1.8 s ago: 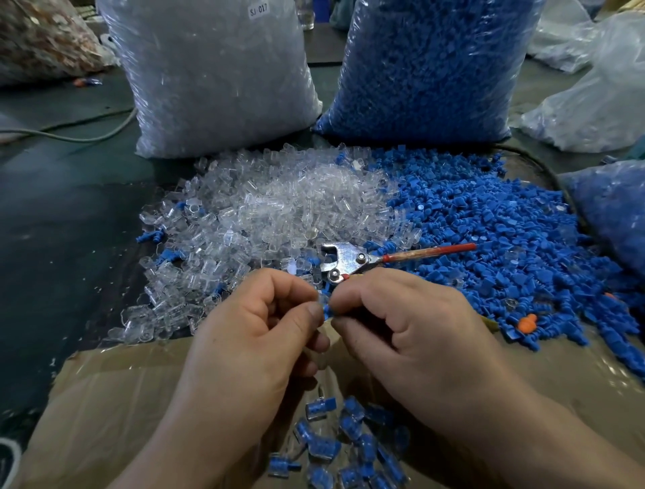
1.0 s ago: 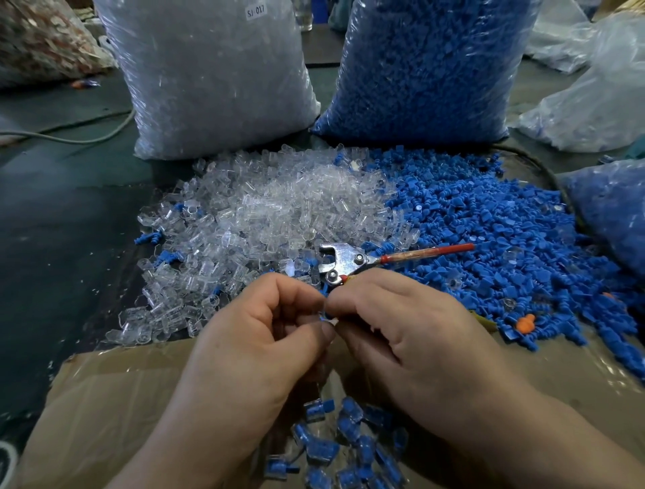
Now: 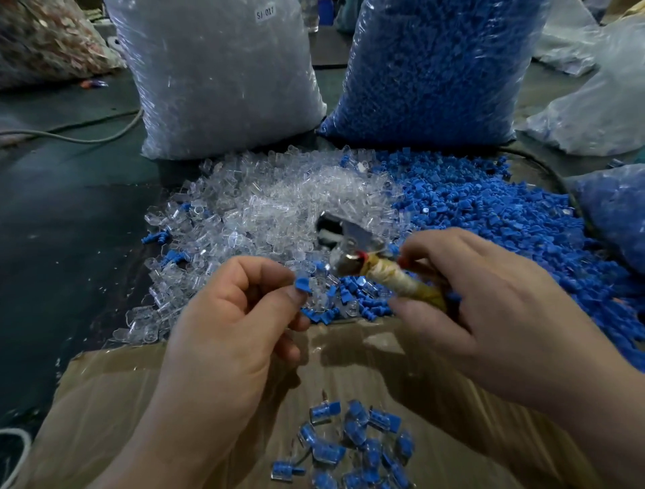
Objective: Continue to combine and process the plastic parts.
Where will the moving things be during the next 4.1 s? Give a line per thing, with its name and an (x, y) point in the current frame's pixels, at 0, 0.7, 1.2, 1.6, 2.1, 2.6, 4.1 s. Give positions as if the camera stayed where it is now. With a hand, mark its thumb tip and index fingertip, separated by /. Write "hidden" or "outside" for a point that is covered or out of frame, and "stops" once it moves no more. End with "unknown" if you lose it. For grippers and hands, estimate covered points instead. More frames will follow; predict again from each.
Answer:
pliers with red and yellow handles: (375, 258) (358, 290) (382, 268) stops
blue and clear plastic piece: (302, 286) (298, 275) (300, 294) (332, 319) (337, 315) (321, 330) (337, 389)
left hand: (296, 291)/(297, 283) (294, 292)/(292, 279) (298, 305)/(299, 293) (330, 323)/(332, 298) (326, 303)/(333, 303) (326, 334)/(324, 315) (313, 324)/(325, 305)
right hand: (390, 302)/(393, 272) (363, 331)/(357, 277) (378, 305)/(394, 258) (371, 294)/(383, 251) (347, 310)/(357, 323) (363, 321)/(403, 348) (352, 316)/(348, 310)

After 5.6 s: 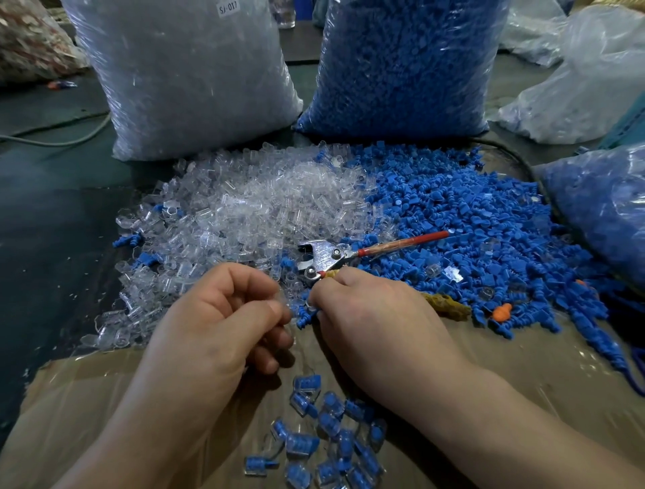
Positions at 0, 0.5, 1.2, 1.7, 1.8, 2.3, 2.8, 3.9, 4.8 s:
pliers with red and yellow handles: (350, 257) (350, 257) (350, 257) (350, 257) (350, 257) (344, 265) (335, 232) (330, 277) (342, 256)
clear plastic cap: (282, 302) (286, 296) (298, 308) (290, 306) (289, 306) (281, 304) (265, 286) (262, 281) (305, 312)
blue plastic insert: hidden (314, 289) (302, 311) (294, 304) (292, 303) (284, 296) (265, 278) (263, 272) (308, 302)
left hand: (276, 310)/(281, 295) (285, 320)/(286, 287) (301, 304)/(292, 304) (314, 324)/(300, 298) (306, 320)/(293, 294) (285, 324)/(285, 301) (264, 294)/(268, 281) (264, 290)/(263, 279) (303, 285)/(302, 292)
right hand: (322, 311)/(313, 305) (314, 300)/(305, 276) (309, 311)/(285, 293) (307, 325)/(282, 296) (304, 332)/(272, 300) (357, 293)/(367, 234) (345, 273)/(361, 239) (350, 311)/(350, 279) (316, 303)/(328, 310)

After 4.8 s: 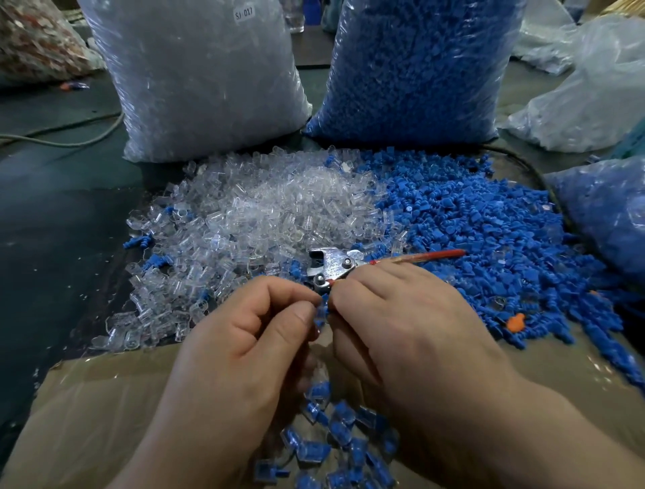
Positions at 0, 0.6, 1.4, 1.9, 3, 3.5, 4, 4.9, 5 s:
clear plastic cap: (319, 319) (322, 359) hidden hidden hidden hidden hidden hidden hidden
blue plastic insert: (322, 309) (328, 353) hidden hidden hidden hidden hidden hidden hidden
clear plastic cap: hidden hidden (315, 304) (315, 304) (301, 303) (312, 298) (316, 304) (306, 316) (303, 317)
blue plastic insert: hidden hidden hidden hidden (343, 294) (336, 286) (326, 304) (309, 311) (307, 309)
left hand: (319, 292)/(317, 298) (323, 357)/(327, 336) (335, 339)/(305, 264) (304, 312)/(307, 293) (314, 317)/(309, 283) (328, 329)/(313, 289) (308, 311)/(332, 300) (315, 317)/(314, 299) (302, 325)/(311, 306)
right hand: (330, 310)/(341, 316) (339, 327)/(376, 342) (307, 316)/(342, 313) (327, 302)/(333, 306) (345, 300)/(320, 279) (335, 296)/(331, 286) (331, 308)/(321, 303) (345, 317)/(330, 256) (360, 298)/(366, 212)

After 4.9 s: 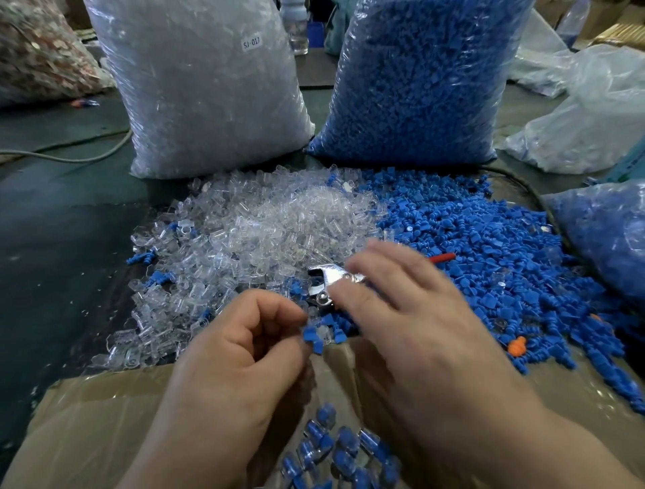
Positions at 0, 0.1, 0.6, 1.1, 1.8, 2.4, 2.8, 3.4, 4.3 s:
pliers with red and yellow handles: (346, 276) (346, 276) (354, 285) (328, 310) (339, 318) (346, 320) (350, 325) (366, 294) (379, 283)
clear plastic cap: (306, 340) (303, 340) (292, 328) (271, 314) (276, 320) (280, 322) (285, 328) (297, 339) (316, 341)
blue plastic insert: (309, 334) (308, 332) (294, 320) (271, 306) (278, 313) (282, 314) (286, 321) (301, 333) (320, 336)
left hand: (315, 340)/(314, 323) (302, 348)/(311, 329) (292, 333)/(300, 321) (267, 317)/(278, 302) (287, 313)/(279, 305) (276, 333)/(280, 304) (294, 342)/(287, 310) (290, 342)/(300, 332) (307, 313)/(315, 361)
right hand: (346, 341)/(331, 279) (360, 320)/(367, 234) (362, 306)/(367, 271) (360, 336)/(358, 289) (343, 358)/(346, 294) (352, 368)/(348, 297) (356, 370)/(350, 304) (365, 326)/(375, 272) (323, 340)/(338, 349)

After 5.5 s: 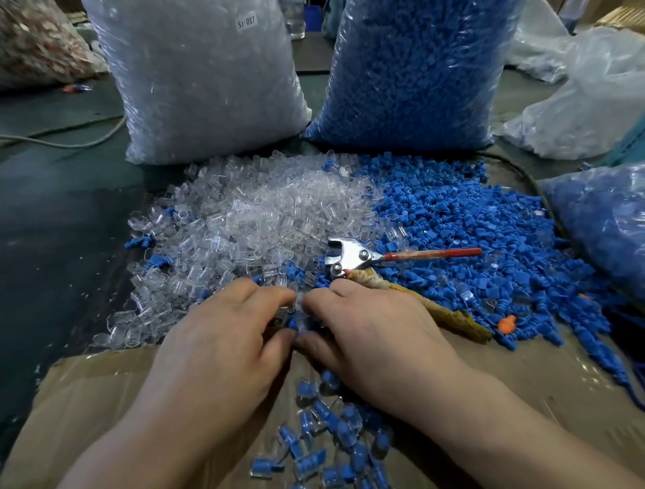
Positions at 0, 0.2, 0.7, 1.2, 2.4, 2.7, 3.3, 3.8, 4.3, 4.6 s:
clear plastic cap: hidden (294, 316) (292, 311) (291, 305) (295, 304) (301, 297) (302, 298) (309, 307) (313, 308) (314, 306)
left hand: (297, 326)/(299, 286) (306, 333)/(311, 296) (293, 307)/(299, 303) (285, 299)/(290, 304) (285, 319)/(292, 294) (287, 311)/(302, 298) (293, 310)/(305, 308) (309, 318)/(307, 294) (308, 317)/(315, 299) (316, 322)/(315, 298)
right hand: (288, 329)/(299, 304) (304, 318)/(302, 311) (318, 301)/(313, 291) (316, 297)/(320, 281) (426, 281)/(459, 248) (455, 268)/(462, 252) (395, 254)/(394, 248) (359, 304)/(342, 281) (343, 310)/(336, 297) (335, 304)/(323, 286)

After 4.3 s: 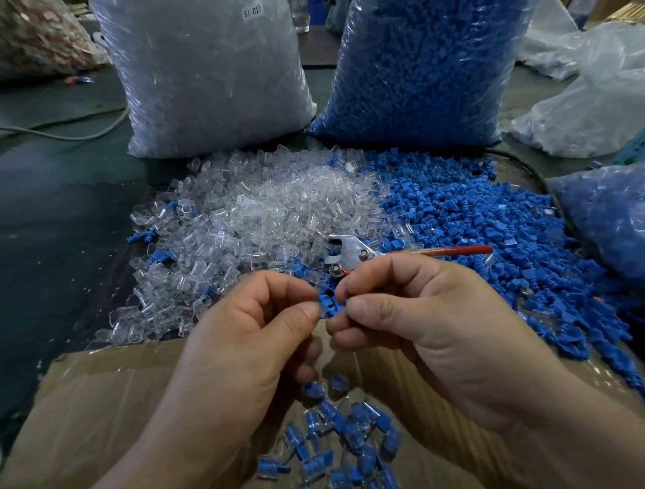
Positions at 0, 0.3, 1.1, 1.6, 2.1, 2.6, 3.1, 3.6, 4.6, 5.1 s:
pliers with red and yellow handles: (371, 253) (371, 253) (371, 253) (375, 265) (386, 220) (351, 281) (354, 285) (359, 268) (362, 264) (362, 264)
clear plastic cap: (319, 305) (321, 304) (322, 306) (303, 306) (293, 296) (285, 286) hidden hidden (330, 325) hidden
blue plastic insert: (353, 297) (352, 295) (329, 305) (308, 300) (295, 289) (285, 279) (286, 282) (309, 305) (339, 327) (319, 405)
left hand: (315, 315)/(321, 297) (323, 321)/(321, 296) (326, 322)/(328, 302) (313, 317)/(312, 296) (299, 309)/(303, 293) (282, 299)/(291, 278) (280, 302)/(289, 278) (305, 310)/(315, 294) (333, 335)/(344, 310) (321, 378)/(323, 366)
right hand: (351, 308)/(343, 295) (342, 302)/(330, 283) (332, 313)/(319, 301) (378, 305)/(391, 228) (399, 257)/(400, 234) (375, 318)/(365, 265) (372, 320)/(365, 290) (366, 298)/(382, 250) (340, 326)/(354, 360) (327, 316)/(333, 280)

